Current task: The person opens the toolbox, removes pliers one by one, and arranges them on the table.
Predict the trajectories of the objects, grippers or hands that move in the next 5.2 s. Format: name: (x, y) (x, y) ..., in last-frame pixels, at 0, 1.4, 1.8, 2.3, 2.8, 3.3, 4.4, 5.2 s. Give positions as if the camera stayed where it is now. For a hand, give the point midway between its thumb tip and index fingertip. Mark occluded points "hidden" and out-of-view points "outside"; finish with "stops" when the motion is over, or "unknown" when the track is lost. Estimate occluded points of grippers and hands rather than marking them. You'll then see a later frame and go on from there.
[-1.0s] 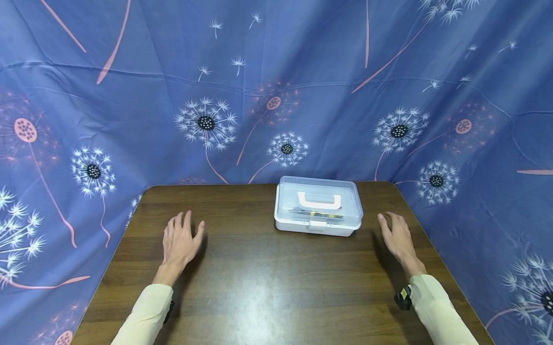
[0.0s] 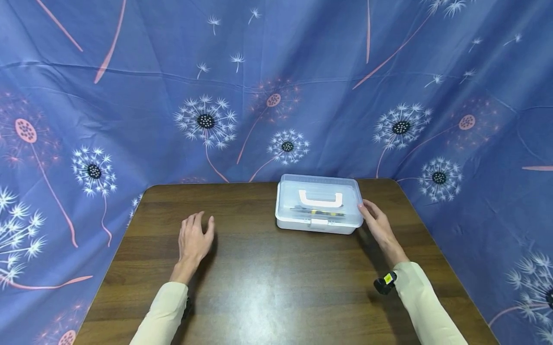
clear and white plastic toolbox: (319, 205) (301, 210) (295, 213) (289, 214) (286, 214) (286, 216) (288, 226) (288, 238)
left hand: (210, 217) (237, 213) (244, 211) (247, 208) (248, 208) (249, 209) (247, 222) (245, 234)
right hand: (369, 202) (349, 206) (343, 208) (335, 208) (332, 208) (333, 211) (335, 221) (338, 235)

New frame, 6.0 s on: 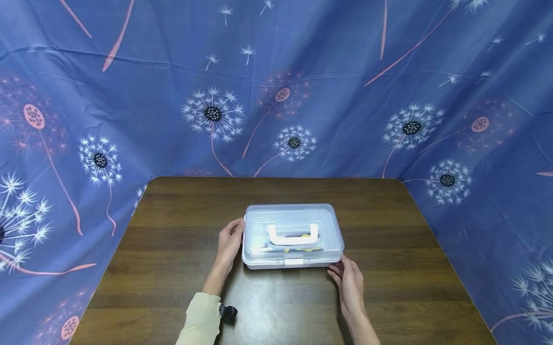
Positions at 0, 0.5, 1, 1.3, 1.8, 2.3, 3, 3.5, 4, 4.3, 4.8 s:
right hand: (346, 259) (321, 263) (302, 266) (301, 267) (301, 267) (301, 268) (304, 276) (301, 279) (301, 277) (311, 273) (340, 264)

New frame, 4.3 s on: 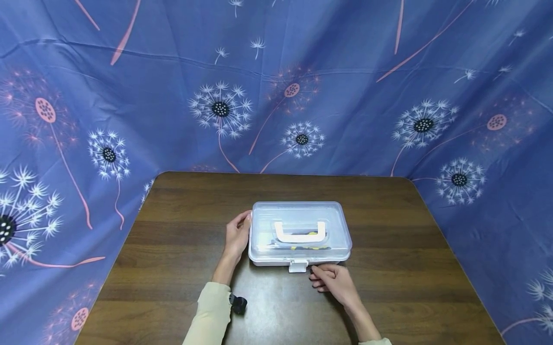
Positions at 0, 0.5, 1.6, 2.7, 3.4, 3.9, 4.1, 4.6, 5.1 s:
clear and white plastic toolbox: (299, 234) (299, 234) (300, 235) (300, 234) (299, 230) (299, 228) (299, 226) stops
right hand: (318, 272) (348, 263) (350, 253) (356, 227) (356, 204) (355, 191) (356, 188) (353, 184) (347, 189)

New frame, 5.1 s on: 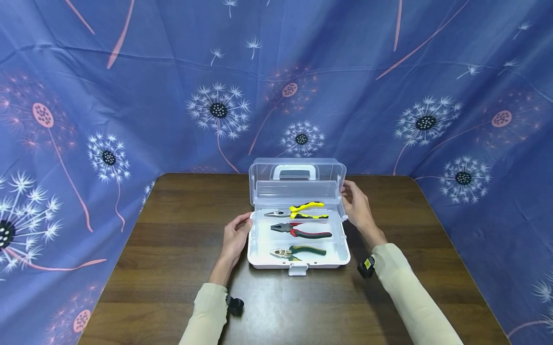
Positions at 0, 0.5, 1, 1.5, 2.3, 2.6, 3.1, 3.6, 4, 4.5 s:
yellow-handled needle-nose pliers: (295, 213) (295, 213) (295, 213) (295, 213) (295, 213) (295, 213) (295, 213) (286, 188) stops
right hand: (347, 189) (342, 193) (341, 199) (344, 198) (333, 177) (321, 177) (301, 185) (295, 185) stops

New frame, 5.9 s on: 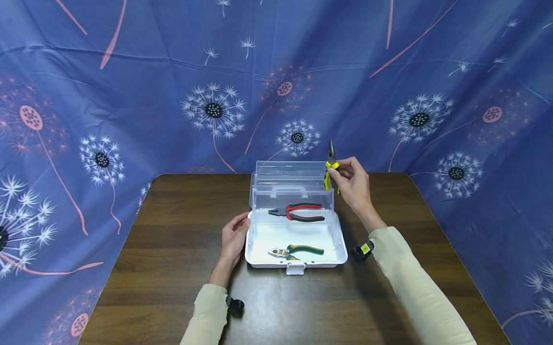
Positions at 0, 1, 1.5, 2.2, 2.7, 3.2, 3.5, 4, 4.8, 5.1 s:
yellow-handled needle-nose pliers: (332, 168) (360, 196) (358, 217) (355, 227) stops
right hand: (339, 167) (370, 197) (368, 217) (364, 227) (367, 226) (363, 212) (351, 205) (319, 206) (294, 211) (292, 213)

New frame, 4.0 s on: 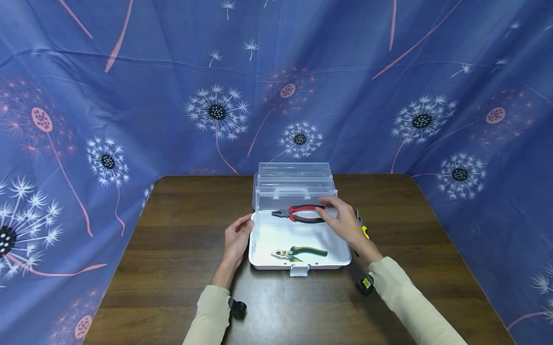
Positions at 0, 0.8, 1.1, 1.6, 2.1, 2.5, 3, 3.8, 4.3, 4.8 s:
red and black pliers: (297, 214) (294, 213) (294, 212) (294, 215) (296, 211) (302, 207) (316, 197) (346, 198) (367, 207) (386, 223)
right hand: (322, 207) (297, 212) (295, 214) (294, 220) (294, 214) (298, 210) (313, 196) (350, 191) (373, 201) (392, 215)

